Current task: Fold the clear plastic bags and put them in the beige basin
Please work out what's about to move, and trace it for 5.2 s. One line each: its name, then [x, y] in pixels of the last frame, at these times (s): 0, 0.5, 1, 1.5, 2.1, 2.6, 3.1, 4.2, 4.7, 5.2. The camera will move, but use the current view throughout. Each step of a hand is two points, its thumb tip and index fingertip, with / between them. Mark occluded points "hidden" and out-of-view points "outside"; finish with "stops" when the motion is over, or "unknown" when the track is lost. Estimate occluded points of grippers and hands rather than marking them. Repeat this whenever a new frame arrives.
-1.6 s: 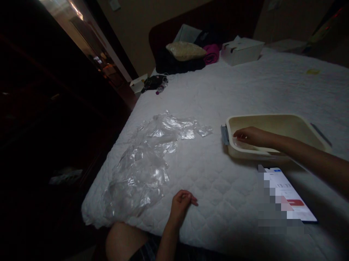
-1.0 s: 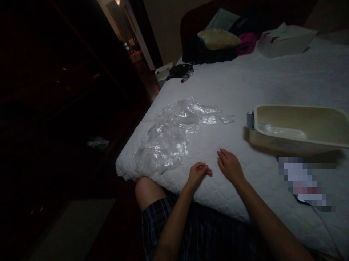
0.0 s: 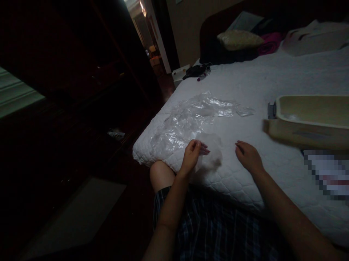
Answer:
clear plastic bag: [206, 152] [221, 153] [222, 155] [236, 145] [224, 145] [233, 163] [229, 174] [234, 168] [238, 155] [235, 155]
left hand: [201, 141]/[203, 146] [206, 139]/[211, 140] [207, 139]/[216, 141] [219, 150]/[219, 141] [211, 143]/[214, 144] [218, 137]/[221, 150] [216, 141]/[216, 152] [216, 146]/[215, 154] [216, 141]/[215, 145] [211, 149]/[211, 145]
right hand: [236, 148]/[234, 144] [249, 145]/[244, 140] [227, 154]/[226, 145] [241, 148]/[243, 151] [235, 152]/[237, 153] [263, 141]/[250, 142] [242, 148]/[242, 145] [242, 144]/[242, 145] [246, 134]/[247, 136] [247, 134]/[248, 136]

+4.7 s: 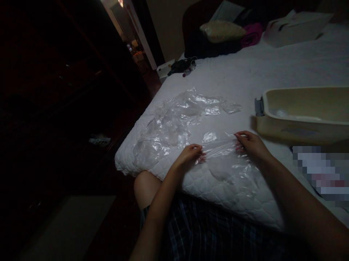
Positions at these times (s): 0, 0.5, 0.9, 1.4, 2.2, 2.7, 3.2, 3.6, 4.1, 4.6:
clear plastic bag: [228, 159] [225, 159] [219, 159] [223, 159] [231, 161] [229, 158] [231, 155] [233, 158] stops
left hand: [203, 146]/[203, 149] [199, 153]/[199, 149] [196, 150]/[199, 147] [212, 169]/[215, 164] [215, 169]/[216, 165] [220, 175]/[222, 165] [220, 175]/[219, 165] [217, 171]/[219, 164] [202, 163]/[209, 160] [200, 163]/[206, 159]
right hand: [234, 135]/[235, 136] [236, 134]/[237, 136] [237, 154]/[235, 153] [247, 169]/[245, 163] [259, 165]/[258, 158] [247, 164]/[246, 159] [240, 165]/[240, 161] [238, 183]/[233, 183] [224, 184]/[224, 181] [208, 177]/[205, 177]

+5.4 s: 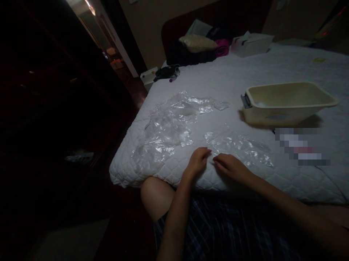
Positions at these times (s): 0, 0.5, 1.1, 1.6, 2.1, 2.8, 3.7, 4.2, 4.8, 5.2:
clear plastic bag: [236, 148] [235, 151] [235, 152] [235, 152] [232, 150] [233, 150] [226, 147] stops
left hand: [205, 156]/[211, 152] [210, 152]/[211, 144] [215, 158]/[215, 157] [219, 161]/[219, 153] [219, 161]/[217, 158] [221, 164]/[222, 156] [221, 165]/[222, 157] [221, 165]/[222, 157] [221, 164]/[225, 157] [221, 164]/[223, 159]
right hand: [216, 162]/[213, 163] [220, 145]/[218, 145] [223, 146]/[220, 144] [220, 148]/[218, 150] [231, 155]/[226, 153] [243, 173]/[233, 175] [232, 155]/[230, 156] [228, 147]/[226, 147] [226, 146]/[225, 144] [225, 146]/[224, 148]

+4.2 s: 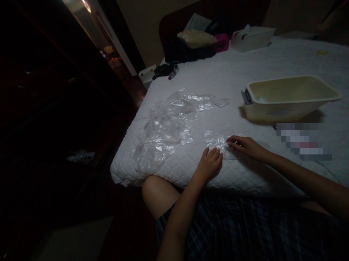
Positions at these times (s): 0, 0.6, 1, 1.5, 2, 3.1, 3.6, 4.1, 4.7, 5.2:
left hand: [222, 162]/[223, 155] [222, 161]/[226, 154] [222, 161]/[224, 156] [221, 163]/[223, 155] [230, 167]/[229, 159] [227, 165]/[229, 160] [227, 166]/[230, 161] [227, 166]/[232, 161] [225, 163]/[225, 162] [226, 164]/[229, 156]
right hand: [229, 144]/[226, 144] [226, 144]/[225, 142] [225, 143]/[224, 145] [225, 144]/[225, 146] [251, 153]/[241, 151] [245, 164]/[237, 161] [234, 150]/[233, 146] [233, 152]/[229, 151] [251, 150]/[244, 146] [255, 165]/[246, 160]

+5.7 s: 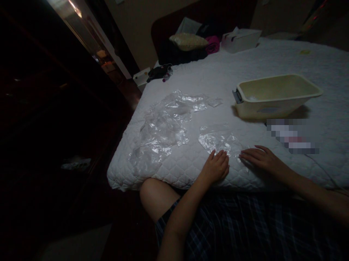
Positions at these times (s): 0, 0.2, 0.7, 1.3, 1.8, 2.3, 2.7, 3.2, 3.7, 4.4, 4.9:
right hand: [252, 160]/[239, 157] [252, 161]/[240, 158] [249, 161]/[238, 158] [234, 149]/[230, 144] [232, 151]/[227, 149] [235, 147]/[228, 144] [250, 146]/[246, 144] [244, 145]/[246, 150] [238, 144]/[233, 145] [234, 148]/[228, 145] [232, 150]/[224, 149]

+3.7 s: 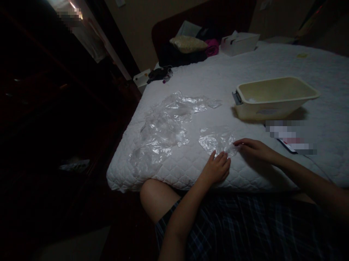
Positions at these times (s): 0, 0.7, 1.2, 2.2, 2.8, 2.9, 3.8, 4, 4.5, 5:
left hand: [229, 170]/[230, 160] [228, 170]/[230, 160] [228, 170]/[231, 160] [226, 168]/[227, 158] [218, 160]/[219, 152] [207, 151]/[209, 147] [203, 136]/[200, 136] [203, 137]/[199, 136] [203, 136]/[200, 136] [199, 138]/[201, 138]
right hand: [238, 145]/[233, 145] [234, 149]/[228, 146] [232, 151]/[224, 150] [232, 151]/[224, 149] [238, 139]/[233, 137] [238, 136]/[235, 134] [228, 133]/[228, 132] stops

